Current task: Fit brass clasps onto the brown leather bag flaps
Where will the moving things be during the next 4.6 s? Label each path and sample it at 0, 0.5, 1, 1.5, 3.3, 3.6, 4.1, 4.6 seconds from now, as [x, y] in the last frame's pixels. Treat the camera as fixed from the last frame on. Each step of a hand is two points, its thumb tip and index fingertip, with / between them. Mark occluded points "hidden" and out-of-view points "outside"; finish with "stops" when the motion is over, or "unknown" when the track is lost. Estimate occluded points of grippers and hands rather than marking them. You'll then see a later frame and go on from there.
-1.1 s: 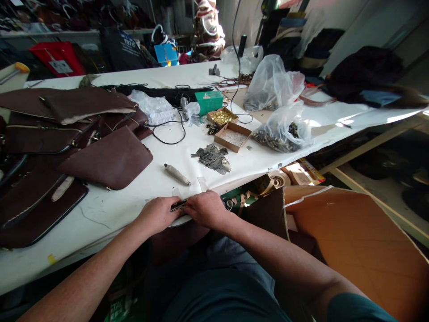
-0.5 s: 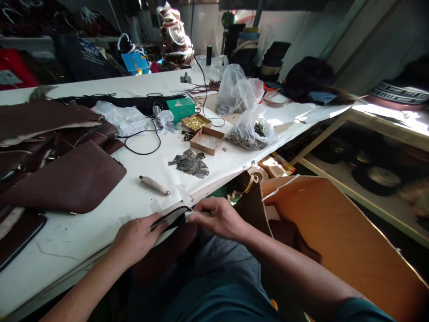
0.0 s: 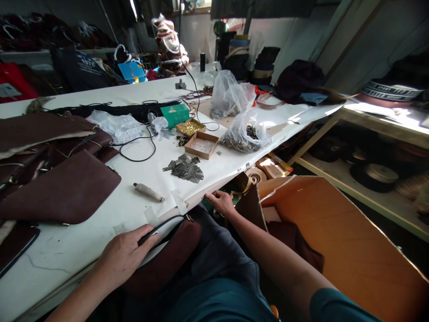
brown leather zip bag: [168, 256] [180, 261] [191, 253] [287, 225] hidden hidden hidden hidden
brown leather zip bag: [68, 189] [68, 189] [68, 189] [63, 191] [120, 208] [106, 208] stops
brass clasp: hidden hidden hidden hidden [149, 134] [92, 185] [100, 221] [108, 218]
left hand: [158, 234]/[157, 238] [176, 230]/[173, 237] [173, 227]/[178, 219] [46, 217]/[31, 221] [86, 229]/[78, 224] [76, 226]/[69, 217] [92, 232]/[90, 223] [104, 234]/[102, 229]
right hand: [206, 193]/[212, 201] [199, 234]/[205, 229] [213, 228]/[218, 228] [253, 221]/[252, 222] [148, 135]/[150, 134] [91, 178]/[100, 176] [101, 217]/[105, 212] [114, 211]/[115, 206]

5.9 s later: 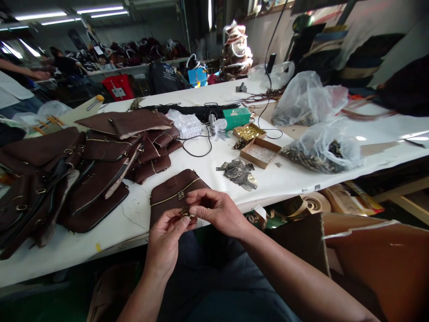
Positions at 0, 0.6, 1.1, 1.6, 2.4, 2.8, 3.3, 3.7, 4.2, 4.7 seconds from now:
brown leather zip bag: [176, 195] [176, 195] [176, 195] [176, 195] [179, 198] [180, 199] [174, 212] [175, 219] [176, 226] [178, 228]
brass clasp: [187, 214] [191, 214] [186, 212] [185, 204] [179, 194] [180, 194] [174, 193] [180, 199] [185, 206] [188, 201]
left hand: [188, 216]/[183, 212] [187, 221]/[186, 211] [181, 216]/[184, 216] [175, 205]/[181, 205] [172, 187]/[165, 176] [171, 189]/[165, 180] [166, 201]/[171, 189] [171, 207]/[180, 189] [178, 216]/[191, 197] [180, 213]/[182, 206]
right hand: [190, 208]/[188, 197] [189, 217]/[193, 217] [185, 217]/[190, 221] [182, 206]/[189, 211] [179, 197]/[183, 199] [179, 198]/[184, 200] [172, 197]/[178, 200] [179, 204]/[185, 207] [185, 211]/[191, 214] [186, 207]/[193, 207]

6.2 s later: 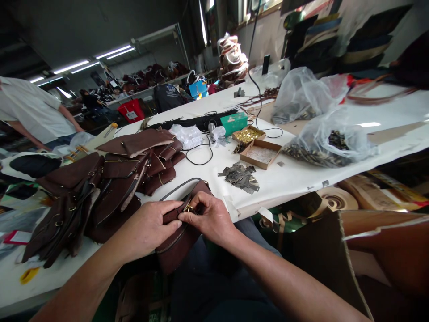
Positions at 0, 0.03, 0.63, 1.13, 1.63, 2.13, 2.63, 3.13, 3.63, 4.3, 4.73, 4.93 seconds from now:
brown leather zip bag: [181, 231] [181, 231] [185, 244] [183, 250] [179, 242] [155, 209] [142, 206] [173, 227] [180, 221] [180, 224] stops
brass clasp: [188, 207] [188, 207] [181, 218] [177, 209] [175, 208] hidden hidden hidden hidden hidden hidden hidden
left hand: [181, 221]/[189, 209] [182, 222]/[189, 209] [179, 219]/[183, 212] [177, 216]/[181, 210] [172, 215]/[182, 204] [144, 217]/[155, 203] [149, 225]/[153, 209] [199, 280]/[195, 244] [198, 251]/[198, 234] [204, 253]/[204, 234] stops
right hand: [178, 214]/[193, 212] [178, 214]/[193, 212] [182, 217]/[185, 209] [177, 213]/[190, 216] [175, 211]/[186, 223] [149, 217]/[158, 214] [150, 212]/[157, 214] [188, 225]/[190, 229] [202, 222]/[205, 226] [204, 224]/[208, 229] [205, 225]/[210, 233] [217, 209]/[220, 214]

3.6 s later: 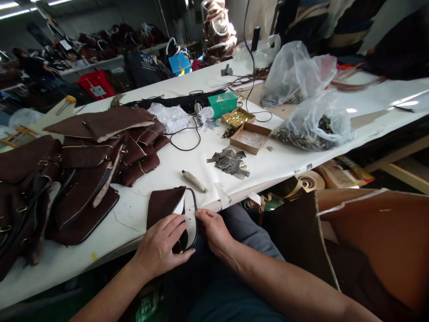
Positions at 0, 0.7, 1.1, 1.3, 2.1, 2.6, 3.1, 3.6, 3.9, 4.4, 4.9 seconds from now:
brown leather zip bag: [169, 213] [168, 215] [168, 215] [167, 216] [165, 218] [164, 218] [161, 219] stops
small metal backing plate: hidden hidden hidden hidden hidden [192, 178] [188, 215] stops
hand tool with wrapped grey handle: [194, 182] [194, 182] [194, 182] [194, 182] [194, 182] [194, 182] [194, 182] [194, 182] [194, 182] [194, 179] [189, 194]
right hand: [194, 212]/[196, 215] [195, 213]/[199, 218] [197, 213]/[202, 221] [209, 196]/[212, 201] [212, 157]/[213, 151] [192, 177]/[196, 177] [188, 214]/[190, 216] [192, 212]/[191, 213] [191, 204]/[191, 205] [183, 175]/[184, 172] [173, 175]/[181, 183]

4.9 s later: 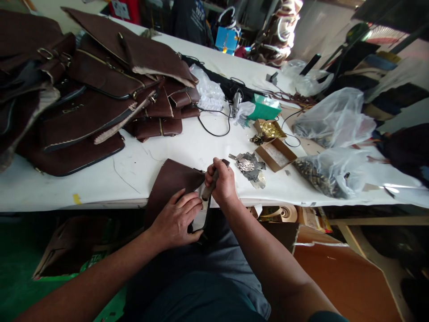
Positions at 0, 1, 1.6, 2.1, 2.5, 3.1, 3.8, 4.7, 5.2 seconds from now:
brown leather zip bag: [174, 190] [176, 191] [181, 201] [234, 262] [249, 240] [235, 222] [224, 208] [224, 206] [222, 217]
hand tool with wrapped grey handle: [213, 181] [222, 189] [211, 233] [215, 209] [212, 203] [220, 205] [222, 192] stops
left hand: [204, 227]/[206, 206] [202, 227]/[202, 207] [206, 234]/[207, 219] [212, 242]/[209, 236] [222, 243]/[216, 226] unknown
right hand: [215, 156]/[215, 168] [208, 184]/[210, 193] [205, 225]/[207, 224] [238, 242]/[228, 236] [224, 227]/[217, 222] [210, 209]/[214, 219] [225, 172]/[221, 186] [209, 188]/[213, 195] [225, 174]/[227, 191]

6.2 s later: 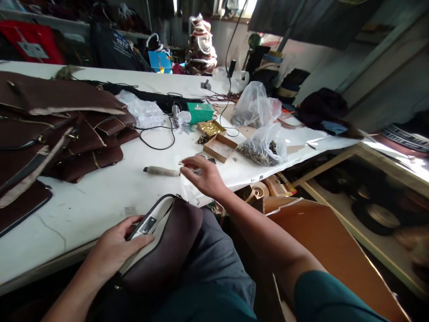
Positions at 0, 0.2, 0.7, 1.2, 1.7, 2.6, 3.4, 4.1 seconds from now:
brown leather zip bag: [164, 246] [151, 241] [159, 230] [161, 231] [159, 233] [159, 237] [160, 240] [165, 244]
small metal backing plate: [147, 226] [148, 216] [153, 208] [155, 209] hidden hidden hidden hidden
strip of tape: hidden [220, 203] [221, 204] [219, 203] [154, 210] hidden hidden hidden
left hand: [155, 233]/[149, 219] [152, 225]/[151, 211] [151, 211]/[151, 204] [156, 211]/[158, 204] [156, 213]/[160, 203] [165, 211]/[161, 207] [165, 211]/[162, 210] [164, 218]/[166, 216]
right hand: [180, 171]/[182, 169] [225, 197]/[225, 201] [222, 201]/[221, 203] [221, 203]/[226, 210] [159, 210]/[163, 210] [165, 210]/[168, 210] [163, 220]/[166, 221] [221, 194]/[223, 205]

